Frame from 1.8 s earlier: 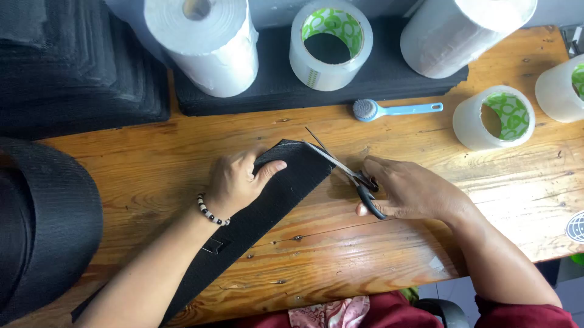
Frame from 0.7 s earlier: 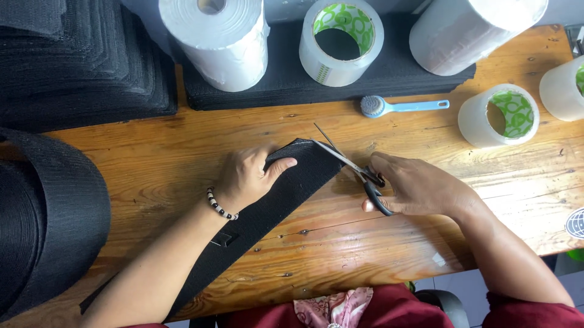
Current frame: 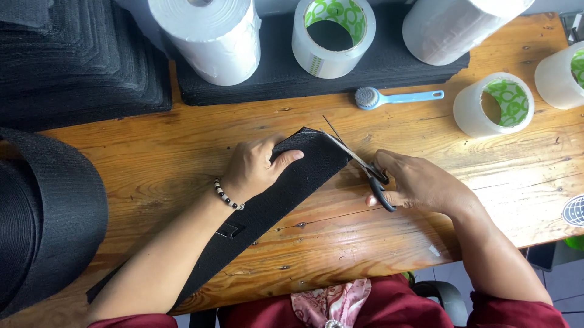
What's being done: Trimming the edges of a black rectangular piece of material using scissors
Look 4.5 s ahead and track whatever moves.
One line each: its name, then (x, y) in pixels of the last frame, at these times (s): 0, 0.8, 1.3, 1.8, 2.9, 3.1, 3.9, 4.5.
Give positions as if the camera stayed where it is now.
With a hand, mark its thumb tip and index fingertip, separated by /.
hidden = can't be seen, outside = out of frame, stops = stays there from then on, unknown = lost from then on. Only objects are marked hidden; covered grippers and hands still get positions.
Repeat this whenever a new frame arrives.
black-handled scissors: (365, 165) (365, 167) (366, 167) (366, 165) (365, 164) (362, 161) (373, 124) (374, 124)
left hand: (300, 152)/(284, 147) (302, 154)/(287, 153) (301, 148)/(286, 147) (303, 149)/(287, 141) (303, 152)/(289, 142) (303, 153)/(289, 143) (295, 145)/(293, 151) (305, 164)/(312, 155)
right hand: (365, 206)/(382, 179) (364, 208)/(384, 179) (366, 205)/(384, 179) (365, 202)/(381, 179) (366, 201)/(382, 177) (364, 192)/(378, 177) (342, 164)/(349, 159) (342, 163)/(351, 159)

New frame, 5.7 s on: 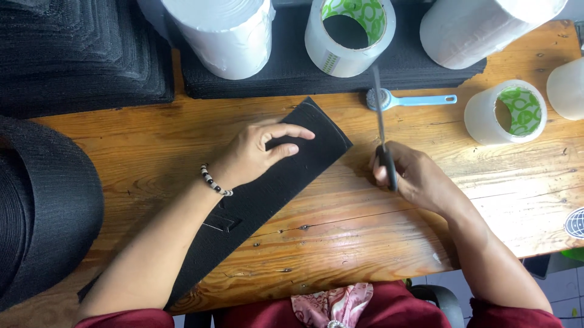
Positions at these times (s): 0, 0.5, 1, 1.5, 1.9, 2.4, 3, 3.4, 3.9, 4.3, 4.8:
black-handled scissors: (381, 135) (379, 161) (395, 153) (387, 168) (382, 174) (377, 173) stops
right hand: (368, 170)/(375, 170) (377, 195)/(394, 186) (403, 183)/(401, 185) (397, 202)/(398, 201) (394, 207)/(395, 207) (392, 207)/(390, 207) (385, 207)/(392, 205) (384, 206)/(390, 205) (389, 202)/(390, 203) (386, 200)/(389, 201) (381, 197)/(387, 194)

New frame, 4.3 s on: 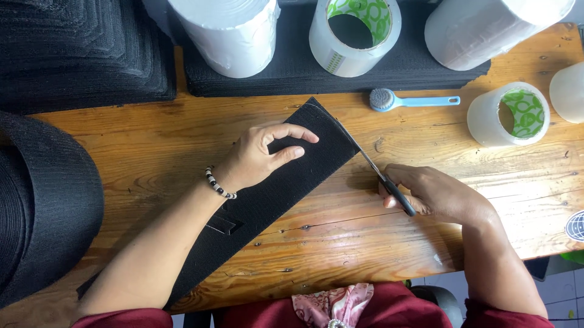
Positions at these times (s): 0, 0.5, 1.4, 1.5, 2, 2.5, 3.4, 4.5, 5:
right hand: (388, 202)/(390, 203) (383, 199)/(389, 196) (401, 204)/(391, 201) (400, 202)/(391, 201) (381, 200)/(391, 194) (379, 203)/(387, 202) (384, 198)/(389, 200) (384, 197)/(389, 199) (379, 196)/(387, 201)

